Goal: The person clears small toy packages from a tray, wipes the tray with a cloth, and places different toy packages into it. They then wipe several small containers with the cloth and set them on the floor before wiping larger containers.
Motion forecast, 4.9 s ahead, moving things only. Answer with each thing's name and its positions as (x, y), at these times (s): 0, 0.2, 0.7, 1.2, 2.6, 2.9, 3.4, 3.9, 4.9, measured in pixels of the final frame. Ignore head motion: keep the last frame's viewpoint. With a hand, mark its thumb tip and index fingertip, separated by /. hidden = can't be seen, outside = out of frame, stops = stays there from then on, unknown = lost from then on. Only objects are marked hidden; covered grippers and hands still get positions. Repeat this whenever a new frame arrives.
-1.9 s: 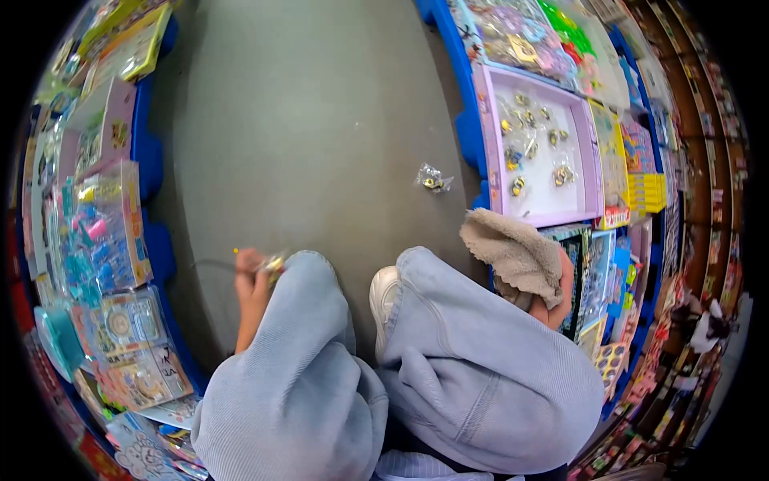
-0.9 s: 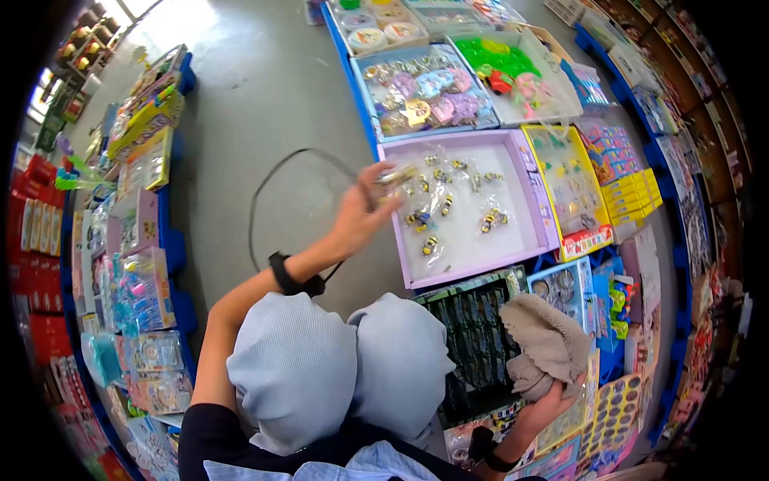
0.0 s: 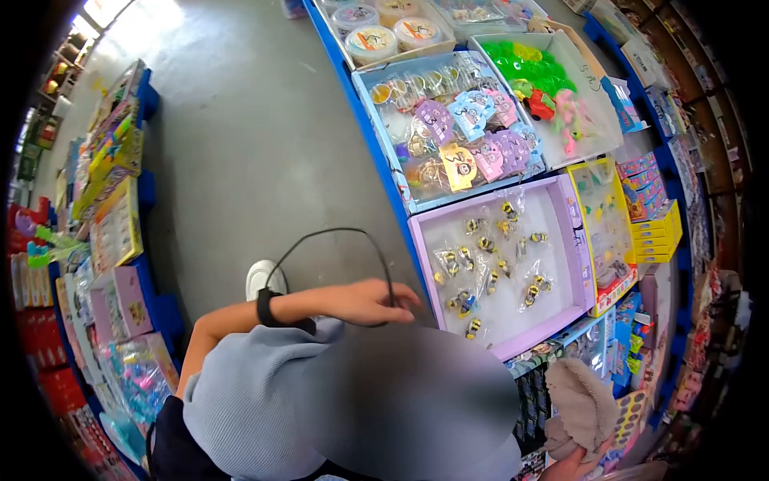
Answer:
beige cloth: (579, 406) (588, 441) (562, 475) (588, 267) (404, 139) (397, 146) (401, 148) (405, 157) (486, 226)
light blue cardboard tray: (448, 127) (448, 127) (448, 127) (448, 127) (448, 127) (448, 127) (448, 127) (448, 127) (429, 127)
wrapped white mini cup keychain: hidden hidden hidden hidden (365, 80) (354, 98) (387, 74) hidden hidden
left hand: (408, 317)/(410, 306) (316, 209)/(295, 222) (359, 86)/(370, 71) (376, 104)/(394, 79) (356, 77)/(363, 69) (339, 93)/(348, 87) (384, 73)/(387, 71) (371, 88)/(346, 111) (347, 94)/(360, 103)
right hand: (585, 425)/(599, 413) (601, 426)/(616, 413) outside (609, 303)/(623, 284) (428, 163)/(422, 139) (414, 180)/(413, 149) (422, 184)/(415, 149) (432, 197)/(418, 154) (510, 258)/(515, 230)

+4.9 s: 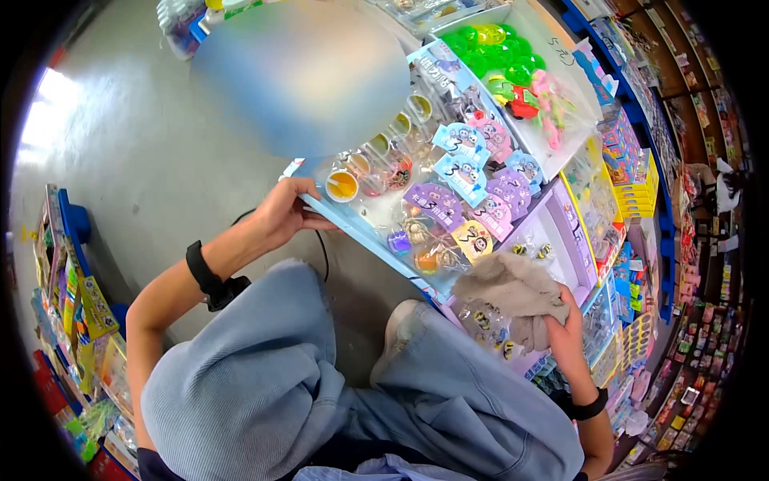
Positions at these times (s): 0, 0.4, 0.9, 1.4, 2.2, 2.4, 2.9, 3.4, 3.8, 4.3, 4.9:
beige cloth: (514, 292) (516, 294) (512, 293) (519, 293) (412, 161) (474, 134) (400, 207) (445, 183) (386, 214) stops
light blue cardboard tray: (421, 183) (412, 180) (383, 181) (253, 176) (195, 234) (220, 205) (233, 202) stops
bunch of toy packets with blue, yellow and purple cards: (447, 220) (447, 220) (447, 220) (447, 220) (447, 220) (447, 220) (447, 220) (447, 220) (260, 205) (264, 221) (211, 233)
toy packets with purple cards: (508, 192) (508, 192) (508, 192) (508, 192) (508, 192) (508, 192) (508, 192) (508, 192) (508, 192) (508, 192) (234, 170)
left hand: (320, 190)/(333, 182) (307, 195)/(322, 191) (269, 217)/(285, 204) (161, 281)/(167, 257) (163, 313)/(167, 296) (186, 285)/(196, 270) (203, 276)/(210, 277) (225, 222)/(204, 183) (229, 239)/(227, 222) (228, 249)/(232, 239) (212, 247)/(211, 229)
right hand: (539, 315)/(539, 287) (537, 305)/(538, 283) (535, 302)/(536, 283) (552, 296)/(551, 278) (431, 198)/(415, 172) (483, 151)/(483, 129) (430, 241)/(414, 218) (440, 211)/(445, 182) (263, 216)/(249, 175) (266, 214)/(261, 194) (199, 192)/(203, 171)

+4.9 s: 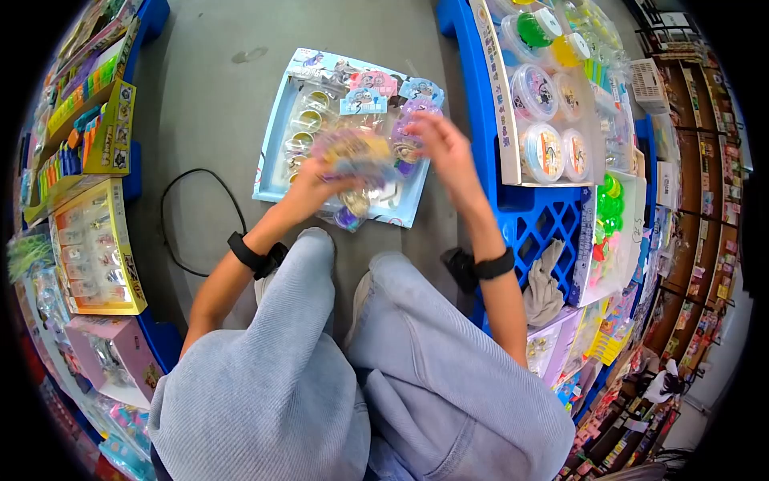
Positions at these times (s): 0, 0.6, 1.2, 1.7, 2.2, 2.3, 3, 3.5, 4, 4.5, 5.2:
bunch of toy packets with blue, yellow and purple cards: (351, 166) (282, 153) (173, 131) (181, 139) stops
toy packets with purple cards: (412, 130) (427, 123) (354, 103) (239, 97) (253, 90) stops
toy packets with pink and blue cards: (367, 99) (367, 99) (367, 99) (367, 99) (367, 99) (367, 99) (306, 97) (181, 192) (164, 199) stops
toy packet with blue card: (422, 93) (422, 93) (422, 93) (422, 93) (422, 93) (411, 105) (411, 117) (212, 157) (236, 137) stops
bunch of wrapped orange and green mini cup keychains: (297, 162) (297, 162) (297, 162) (297, 162) (297, 162) (297, 162) (297, 162) (297, 162) (301, 165) (306, 143) (272, 158)
left hand: (353, 186)/(369, 168) (270, 144)/(294, 136) (179, 119)/(185, 119) (194, 145)/(191, 140) (183, 136)/(158, 119) (249, 114)/(230, 81) (286, 114)/(292, 96) (174, 183)/(172, 164) (296, 178)/(297, 127) (306, 154)/(298, 110) (249, 149)/(269, 119)
right hand: (410, 135)/(412, 113) (425, 131)/(433, 115) (349, 112)/(364, 83) (238, 104)/(245, 72) (418, 117)/(434, 71) (417, 121)/(428, 79) (421, 127)/(419, 111) (220, 141)/(208, 126) (316, 188)/(320, 138) (317, 150)/(328, 137) (306, 143)/(311, 129)

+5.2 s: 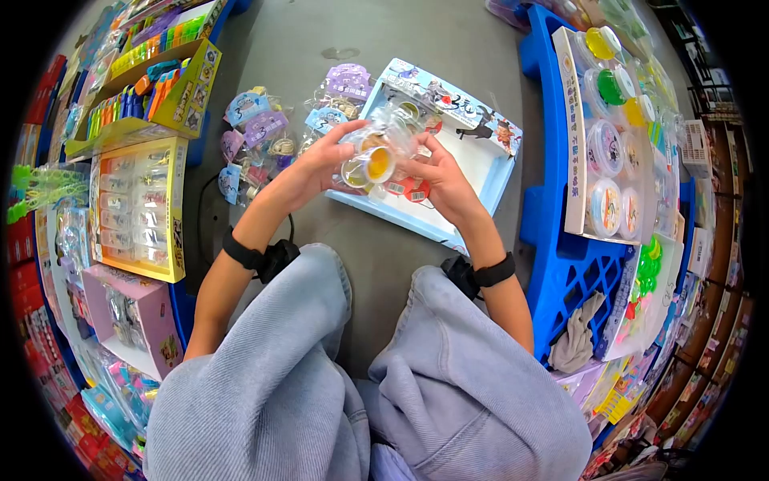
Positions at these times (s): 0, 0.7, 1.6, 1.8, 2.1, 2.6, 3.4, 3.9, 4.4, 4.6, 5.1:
beige cloth: (576, 335) (576, 335) (576, 335) (576, 335) (576, 335) (576, 335) (576, 335) (577, 325) (424, 161) (419, 144) (449, 157)
bunch of wrapped orange and green mini cup keychains: (377, 161) (267, 193) (281, 205) stops
bunch of wrapped mini cup keychains: (408, 117) (402, 121) (306, 194) (294, 178) (264, 163) (267, 164) stops
small pink and cream charms: (444, 186) (444, 186) (444, 186) (444, 186) (433, 189) (420, 175) (406, 201) hidden hidden hidden hidden
small cream charm: hidden hidden (379, 169) (379, 169) (379, 169) (379, 169) (398, 204) hidden hidden hidden hidden
left hand: (354, 145)/(368, 121) (270, 199)/(256, 183) (309, 195)/(300, 162) (294, 170)/(286, 149) (264, 148)/(257, 136) (303, 151)/(302, 122) (406, 167)/(411, 184) (286, 132)/(292, 147) (359, 174)/(359, 148) (350, 152)/(353, 123) (347, 159)/(356, 128)
right hand: (404, 154)/(409, 142) (405, 132)/(427, 119) (313, 204)/(332, 162) (366, 175)/(380, 146) (424, 190)/(437, 169) (419, 172)/(420, 163) (473, 224)/(486, 194) (574, 316)/(591, 313) (431, 188)/(436, 157) (410, 163)/(414, 131) (460, 172)/(442, 153)

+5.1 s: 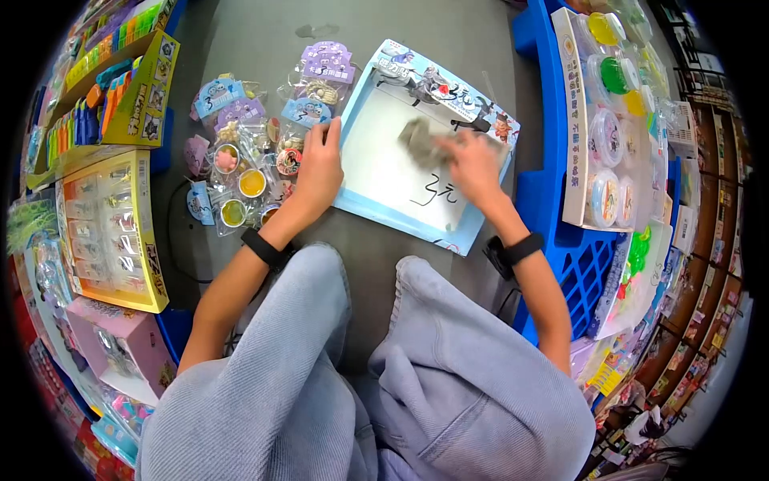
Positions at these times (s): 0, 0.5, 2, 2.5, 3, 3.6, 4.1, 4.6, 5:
beige cloth: (442, 144) (507, 185) (488, 262) (578, 247) (459, 185) (437, 190) (392, 201) (397, 178) (395, 165)
light blue cardboard tray: (421, 149) (458, 107) (509, 41) (454, 175) (413, 176) (419, 193) (428, 194) stops
left hand: (329, 151)/(338, 116) (335, 131)/(320, 66) outside (336, 187)/(323, 161) (346, 188)/(331, 171) (340, 181)/(338, 187) (345, 180)/(343, 190) (351, 181)/(342, 162) (355, 182)/(345, 165)
right hand: (454, 159)/(434, 139) (516, 206)/(527, 175) (500, 272)/(513, 253) (590, 272)/(612, 262) (444, 207)/(440, 182) (449, 197)/(448, 166) (367, 219)/(362, 188) (369, 194)/(356, 174) (372, 166)/(365, 149)

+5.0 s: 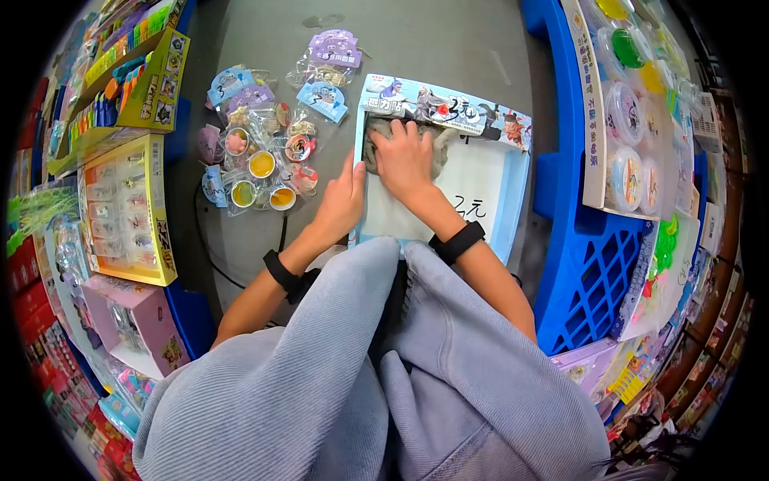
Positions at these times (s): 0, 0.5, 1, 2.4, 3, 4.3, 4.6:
beige cloth: (402, 144) (405, 148) (449, 208) (493, 198) (470, 238) (525, 235) (469, 182)
light blue cardboard tray: (440, 172) (442, 172) (444, 173) (442, 182) (455, 187) (449, 161) (445, 158)
right hand: (380, 148)/(373, 131) (377, 155)/(376, 135) (422, 244)/(417, 239) (493, 209)/(487, 186) (455, 246)/(463, 243) (539, 231)/(548, 216) (453, 186)/(458, 173)

